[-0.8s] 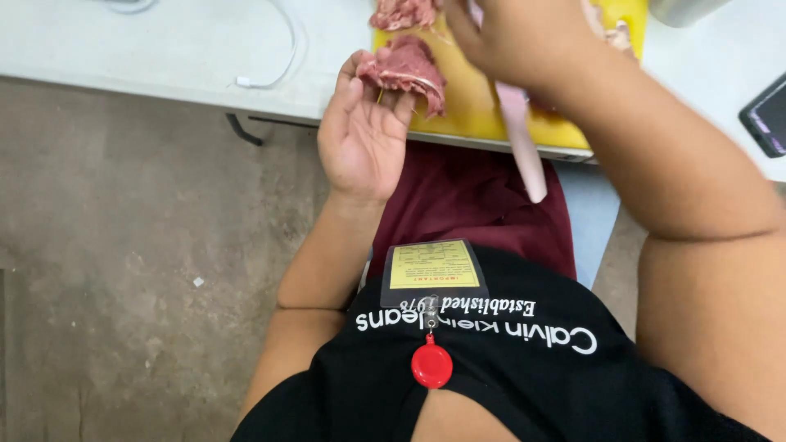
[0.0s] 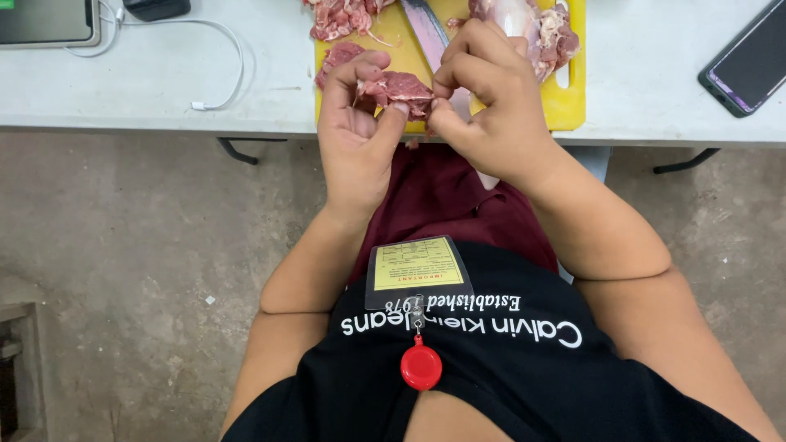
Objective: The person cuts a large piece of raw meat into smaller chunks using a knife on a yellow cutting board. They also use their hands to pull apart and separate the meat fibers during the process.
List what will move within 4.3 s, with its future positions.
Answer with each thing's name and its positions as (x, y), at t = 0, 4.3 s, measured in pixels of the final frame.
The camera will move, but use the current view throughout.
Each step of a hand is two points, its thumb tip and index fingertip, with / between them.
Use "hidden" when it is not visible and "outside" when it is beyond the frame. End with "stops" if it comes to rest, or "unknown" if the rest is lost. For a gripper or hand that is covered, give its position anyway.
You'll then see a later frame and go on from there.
small piece of raw meat: (399, 92) (294, 122)
left hand: (400, 102)/(374, 80) (287, 116)/(292, 105)
right hand: (441, 98)/(445, 100) (402, 7)/(312, 3)

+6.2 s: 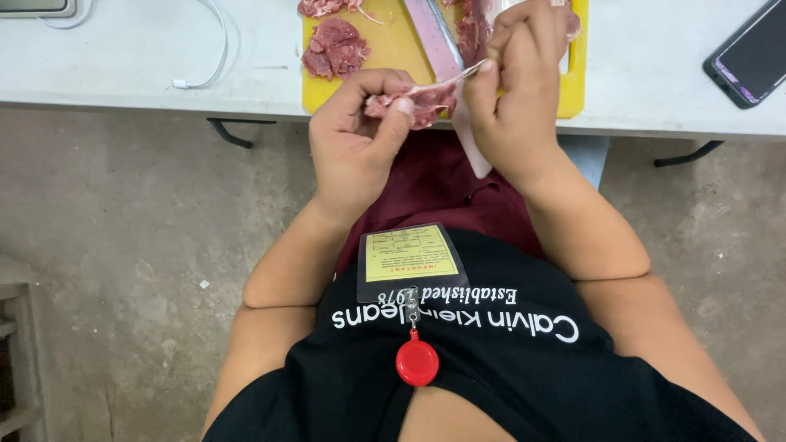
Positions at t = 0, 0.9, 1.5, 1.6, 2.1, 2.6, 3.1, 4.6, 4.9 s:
small piece of raw meat: (411, 104) (402, 107) (402, 108) (400, 110) (403, 110) (398, 106) (396, 113) stops
left hand: (407, 102)/(405, 91) (405, 101)/(405, 94) (418, 107)/(412, 95) (417, 111)/(414, 104) (412, 106)/(414, 106) (414, 111)/(408, 91) (411, 109)/(411, 105) (403, 108)/(392, 75) (418, 122)/(387, 84)
right hand: (493, 59)/(497, 67) (452, 91)/(456, 88) (441, 98)/(446, 94) (436, 97)/(437, 102) (445, 102)/(471, 96) (427, 98)/(438, 101) (441, 104)/(457, 100) (415, 112)/(427, 107) (432, 97)/(436, 113)

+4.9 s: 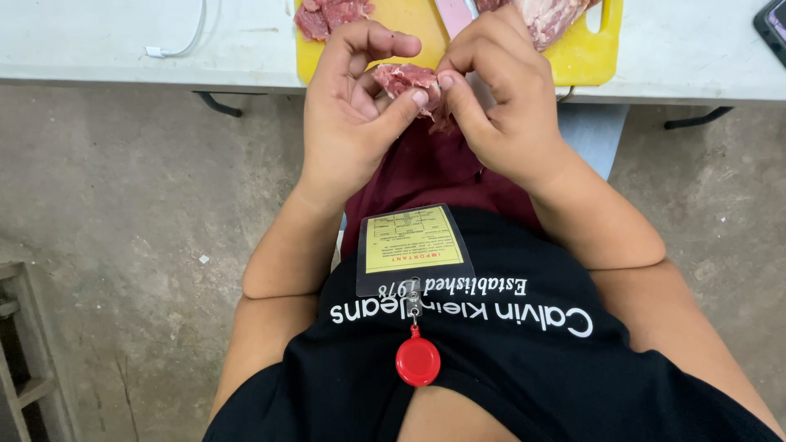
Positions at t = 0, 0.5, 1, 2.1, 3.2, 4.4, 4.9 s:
small piece of raw meat: (409, 83) (412, 81) (416, 100) (420, 107) (436, 93) (298, 61) outside
left hand: (427, 94)/(392, 50) (423, 89)/(392, 52) (422, 103)/(396, 62) (428, 119)/(428, 85) (421, 103)/(416, 78) (292, 60)/(273, 13) outside
right hand: (444, 64)/(448, 83) (440, 87)/(457, 96) (479, 81)/(475, 94) (469, 88)/(477, 93) (544, 20)/(549, 43) unknown

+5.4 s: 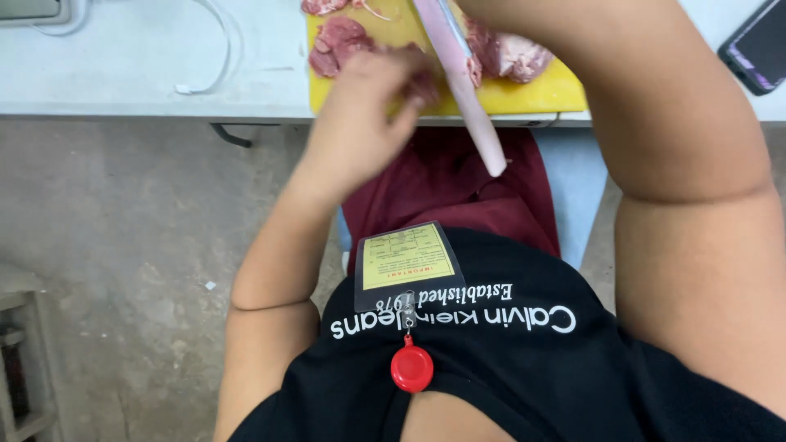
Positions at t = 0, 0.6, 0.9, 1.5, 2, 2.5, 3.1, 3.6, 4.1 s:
pink-handled kitchen knife: (457, 68) (473, 93) (501, 78) (545, 90) (544, 105) (474, 83) (435, 80) (426, 84) (426, 94)
small piece of raw meat: (418, 80) (412, 86) (410, 89) (413, 91) (440, 43) (420, 54) (433, 40) (437, 41) (439, 44)
left hand: (416, 97)/(425, 71) (460, 32)/(452, 44) (407, 28)/(402, 28) (383, 75)/(403, 69) (417, 64)/(422, 49) (411, 59)/(413, 45) (406, 67)/(414, 55) (399, 71)/(410, 63) (394, 77)/(410, 70)
right hand: (487, 40)/(484, 81) (481, 143)/(488, 101) (515, 131)/(512, 79) (531, 139)/(533, 138) (537, 141)/(531, 134) (479, 112)/(474, 53) (452, 111)/(461, 52) (441, 119)/(450, 59) (436, 133)/(440, 70)

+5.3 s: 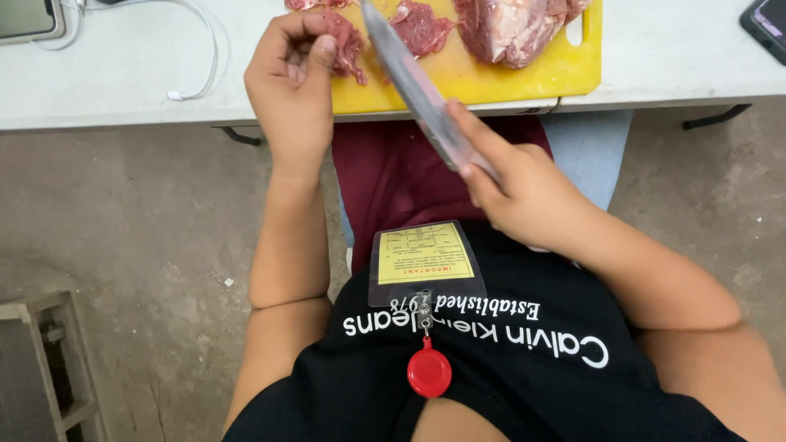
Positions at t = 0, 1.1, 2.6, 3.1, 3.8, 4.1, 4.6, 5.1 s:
pink-handled kitchen knife: (424, 104) (526, 81) (441, 92) (435, 92) (427, 100) (419, 90) (412, 107) (475, 62)
small piece of raw meat: (419, 29) (424, 27) (408, 68) (403, 67) (405, 71) (404, 55) (408, 57) (434, 2)
left hand: (326, 37)/(324, 27) (413, 34)/(390, 4) (395, 74)/(411, 64) (395, 76)/(408, 66) (386, 78)/(404, 64) (392, 86)/(409, 69) (402, 80)/(408, 67) outside
right hand: (470, 171)/(452, 102) (537, 119)/(552, 40) (452, 129)/(457, 60) (445, 128)/(446, 58) (448, 146)/(439, 73) (429, 126)/(428, 53) (421, 143)/(422, 65) (487, 126)/(487, 31)

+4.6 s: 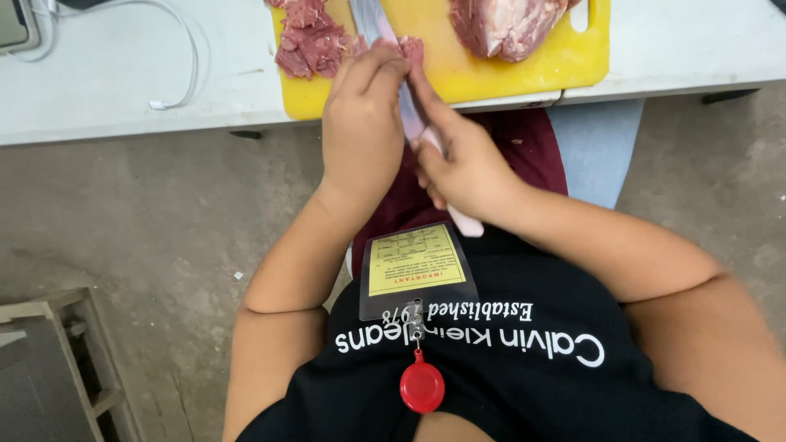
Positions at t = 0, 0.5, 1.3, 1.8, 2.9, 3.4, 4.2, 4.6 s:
pink-handled kitchen knife: (409, 108) (475, 61) (451, 73) (421, 53) (492, 89) (478, 55) (628, 62) (616, 64)
small piece of raw meat: (403, 54) outside (396, 42) (384, 35) (433, 36) (433, 36) (447, 17) (470, 120)
left hand: (397, 79)/(403, 65) outside (362, 82)/(381, 32) (403, 85)/(391, 73) (392, 54)/(391, 58) (296, 58)/(291, 56) (432, 34)/(410, 18) (447, 74)/(449, 58)
right hand: (420, 146)/(418, 62) (490, 129)/(487, 28) (484, 143)/(475, 67) (478, 99)/(443, 38) (547, 150)/(523, 79) (524, 110)/(506, 37) (642, 130)/(661, 38) (627, 131)/(641, 41)

